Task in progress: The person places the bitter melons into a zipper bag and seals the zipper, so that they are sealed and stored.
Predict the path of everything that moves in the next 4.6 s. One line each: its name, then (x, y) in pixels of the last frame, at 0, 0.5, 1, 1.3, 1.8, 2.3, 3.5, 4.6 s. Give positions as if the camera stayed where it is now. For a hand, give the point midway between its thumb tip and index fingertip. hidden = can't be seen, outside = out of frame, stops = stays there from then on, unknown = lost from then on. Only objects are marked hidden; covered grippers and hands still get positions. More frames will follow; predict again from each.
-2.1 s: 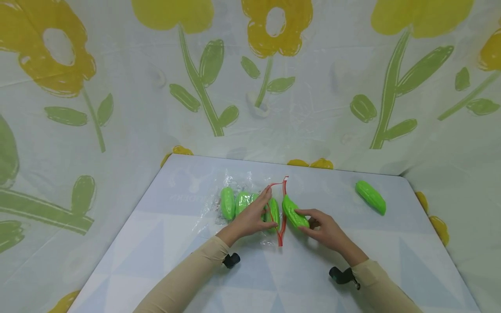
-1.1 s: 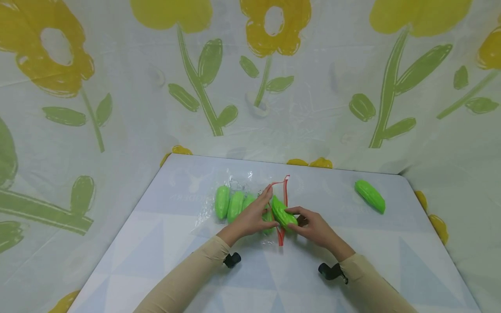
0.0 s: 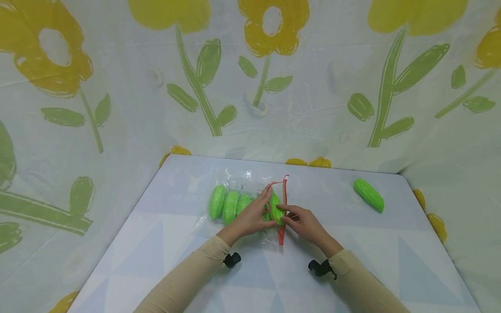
green toy bitter melon: (369, 196) (369, 196) (369, 196) (369, 196) (369, 196) (369, 196) (368, 193) (352, 203)
right hand: (277, 215) (274, 216) (277, 215) (281, 215) (300, 213) (324, 208) (371, 197) (352, 209)

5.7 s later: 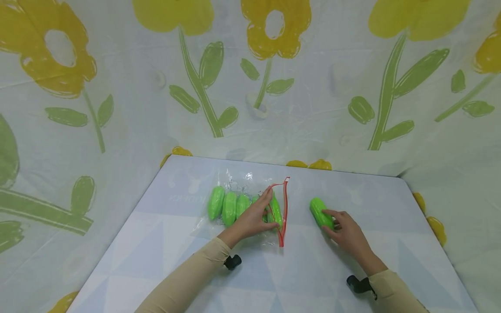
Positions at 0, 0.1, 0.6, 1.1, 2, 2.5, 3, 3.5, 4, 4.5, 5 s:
green toy bitter melon: (322, 214) (322, 214) (322, 214) (316, 212) (295, 209) (288, 212) (289, 209) (285, 202) (282, 200) (277, 198) (274, 197)
right hand: (323, 221) (323, 221) (323, 221) (319, 219) (297, 216) (292, 219) (292, 216) (286, 207) (282, 204) stops

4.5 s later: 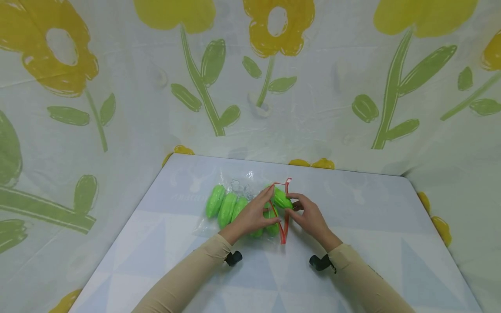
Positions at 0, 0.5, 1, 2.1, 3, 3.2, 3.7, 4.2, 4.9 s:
green toy bitter melon: (271, 220) (271, 220) (271, 220) (271, 220) (282, 217) (282, 216) (280, 218) (273, 221) (274, 220)
green toy bitter melon: (279, 197) (276, 196) (272, 195) stops
right hand: (285, 204) (284, 203) (281, 201) (285, 202) (286, 203) (290, 205) (292, 211) (287, 217) (294, 211)

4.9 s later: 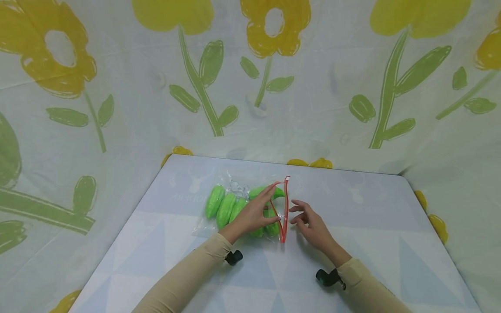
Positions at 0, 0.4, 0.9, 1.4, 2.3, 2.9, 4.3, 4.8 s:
left hand: (278, 202) (279, 203) (277, 206) (272, 190) (284, 177) stops
right hand: (293, 211) (296, 206) (296, 202) (294, 189) (288, 182) (289, 182) (284, 185) (284, 189)

